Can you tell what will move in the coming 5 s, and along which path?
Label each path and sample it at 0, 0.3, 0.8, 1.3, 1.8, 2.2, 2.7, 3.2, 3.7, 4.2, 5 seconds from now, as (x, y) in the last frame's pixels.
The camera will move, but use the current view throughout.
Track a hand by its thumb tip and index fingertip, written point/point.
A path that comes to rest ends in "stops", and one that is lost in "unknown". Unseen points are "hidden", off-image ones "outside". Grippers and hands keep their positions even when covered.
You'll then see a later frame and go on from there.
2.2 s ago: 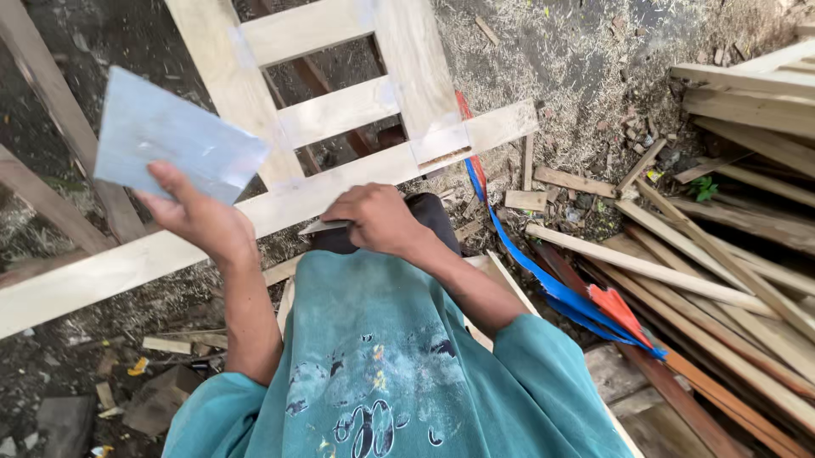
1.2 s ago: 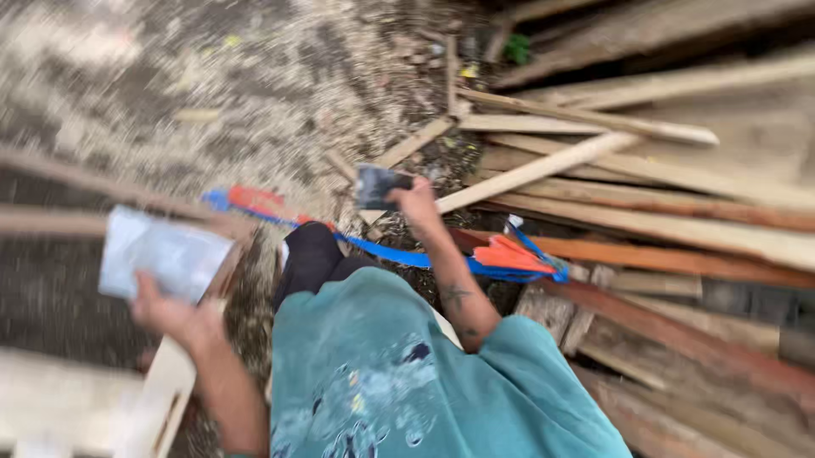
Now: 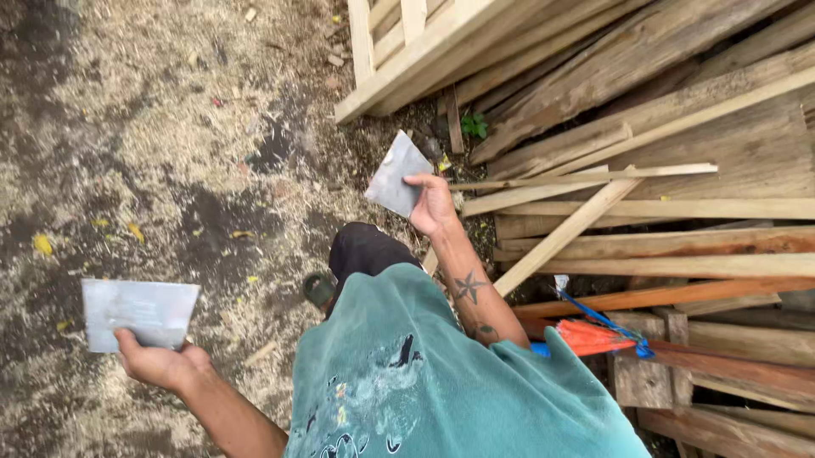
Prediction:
large metal scraper blade: (138, 314) (179, 221) outside outside outside outside outside outside outside outside outside
small metal scraper blade: (400, 176) (397, 102) outside outside outside outside outside outside outside outside outside
left hand: (120, 333)/(119, 320) (156, 230)/(160, 226) outside outside outside outside outside outside outside outside outside
right hand: (409, 176)/(401, 165) (404, 105)/(399, 92) outside outside outside outside outside outside outside outside outside

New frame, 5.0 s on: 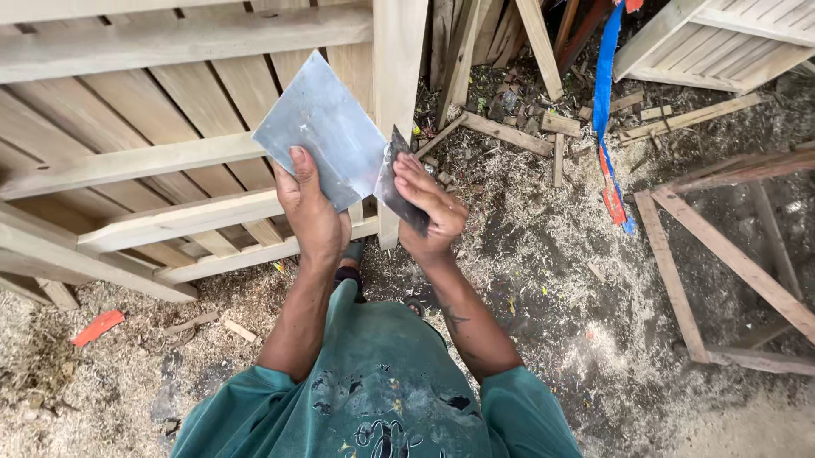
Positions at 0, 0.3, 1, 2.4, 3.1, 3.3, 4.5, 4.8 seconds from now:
large metal scraper blade: (322, 131) (318, 76) outside (246, 59) (624, 191) (709, 256) outside outside
small metal scraper blade: (400, 181) (409, 148) (376, 80) (406, 113) (656, 280) (736, 344) outside outside
left hand: (296, 154)/(297, 126) (277, 92)/(282, 71) (209, 7)/outside (211, 64)/(216, 55) (592, 224)/(601, 213) (676, 284)/(687, 288) outside outside
right hand: (394, 187)/(393, 181) (415, 132)/(404, 120) (393, 70)/(367, 55) (430, 133)/(407, 115) (650, 293)/(666, 278) (709, 343)/(750, 334) outside outside

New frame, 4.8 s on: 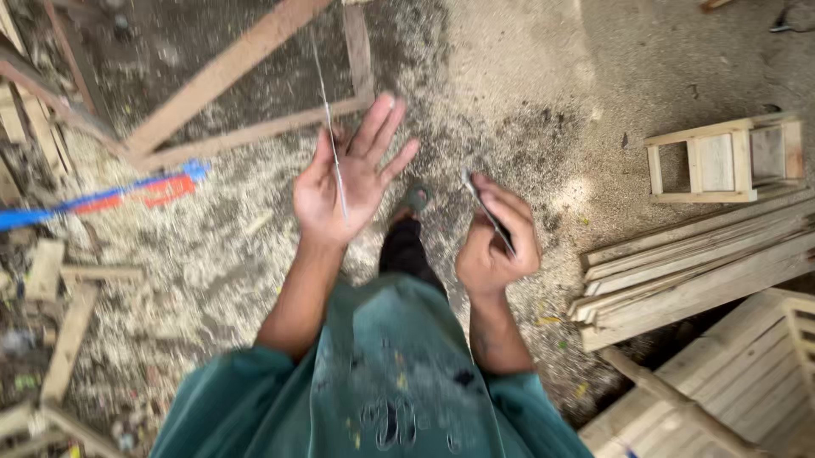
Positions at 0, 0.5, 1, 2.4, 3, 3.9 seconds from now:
large metal scraper blade: (329, 127) outside outside outside outside outside
small metal scraper blade: (489, 211) outside outside outside outside outside
left hand: (319, 128)/(348, 112) outside outside outside outside outside
right hand: (489, 198)/(486, 184) outside outside outside outside outside

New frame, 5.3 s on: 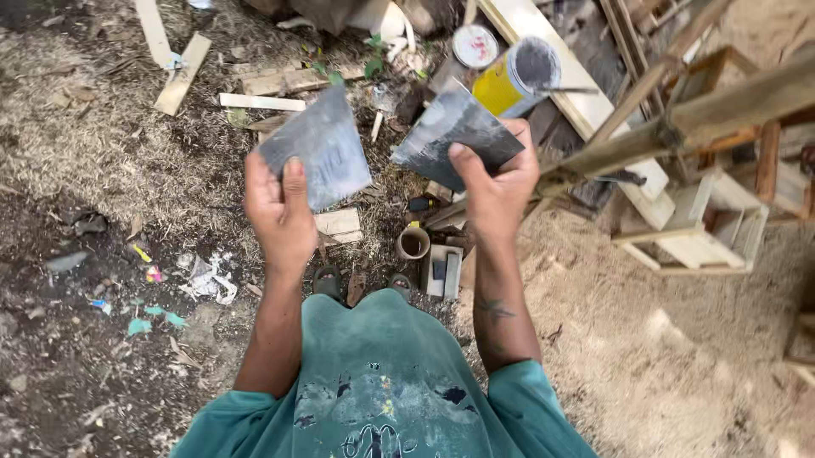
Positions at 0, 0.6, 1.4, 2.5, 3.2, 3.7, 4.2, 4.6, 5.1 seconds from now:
large metal scraper blade: (318, 150) (358, 193) (379, 190) (405, 185) (363, 166) (345, 172) (334, 128) (335, 157) (343, 172)
small metal scraper blade: (456, 135) (444, 94) (443, 104) (460, 141) (418, 123) (398, 153) (423, 227) (480, 153) (426, 131)
left hand: (297, 159)/(293, 135) (344, 189)/(341, 175) (357, 193)/(361, 180) (378, 195)/(390, 176) (345, 165)/(348, 150) (329, 153)/(331, 145) (312, 122)/(306, 117) (315, 145)/(313, 136) (332, 162)/(328, 151)
right hand: (460, 139)/(482, 120) (459, 62)/(472, 52) (457, 68)/(491, 48) (469, 120)/(496, 114) (422, 100)/(445, 91) (410, 115)/(439, 97) (431, 202)/(432, 200) (491, 198)/(482, 193) (447, 142)/(486, 102)

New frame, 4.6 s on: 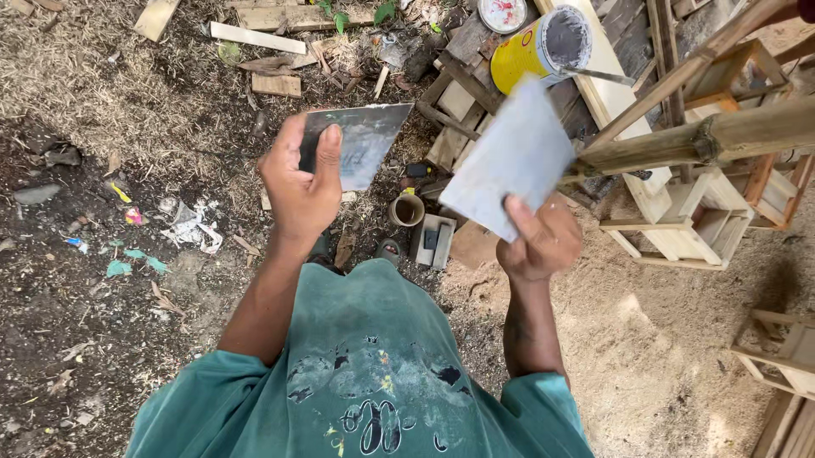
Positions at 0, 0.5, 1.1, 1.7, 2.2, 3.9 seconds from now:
large metal scraper blade: (355, 145) (362, 161) (379, 170) (378, 180) (353, 166) hidden
small metal scraper blade: (512, 158) (460, 128) (457, 67) (453, 81) (416, 142) (321, 109)
left hand: (335, 130)/(333, 118) (351, 150)/(346, 136) (361, 172)/(358, 159) (353, 185)/(352, 176) (333, 170)/(334, 158) (235, 113)/(229, 99)
right hand: (515, 205)/(509, 203) (481, 144)/(532, 106) (480, 53)/(464, 78) (466, 71)/(468, 78) (425, 135)/(430, 145) (323, 141)/(329, 120)

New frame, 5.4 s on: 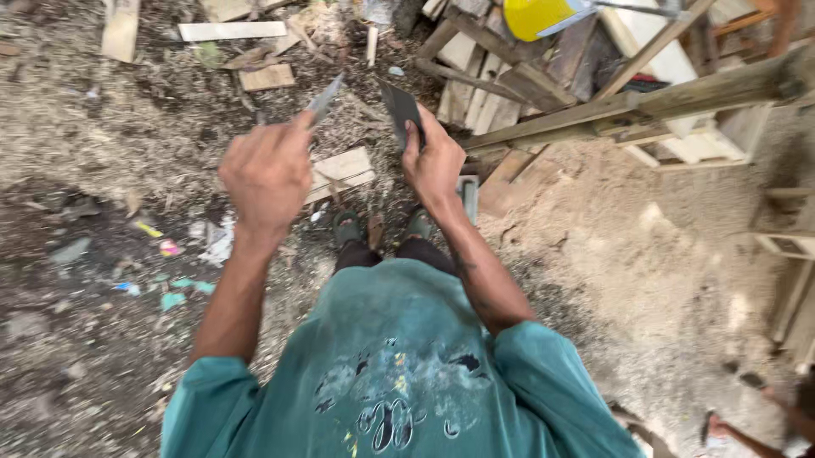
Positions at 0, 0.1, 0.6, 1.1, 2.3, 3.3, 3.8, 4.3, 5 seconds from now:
large metal scraper blade: (323, 100) (318, 114) (248, 153) (342, 112) outside outside outside outside outside
small metal scraper blade: (402, 114) (415, 123) (405, 116) (413, 80) outside outside outside hidden hidden
long flat putty stirring stick: (633, 8) (633, 8) hidden hidden (637, 0) outside (663, 5) outside outside
left hand: (309, 135)/(316, 118) (295, 135)/(298, 121) (256, 151)/(254, 161) (330, 103)/(333, 98) outside outside outside outside outside
right hand: (410, 130)/(410, 103) (417, 129)/(423, 106) (414, 121)/(421, 125) (428, 89)/(431, 93) (596, 44)/(596, 69) (609, 68)/(597, 70) (638, 99)/(628, 97) (670, 105)/(661, 97) (676, 54)/(665, 54)

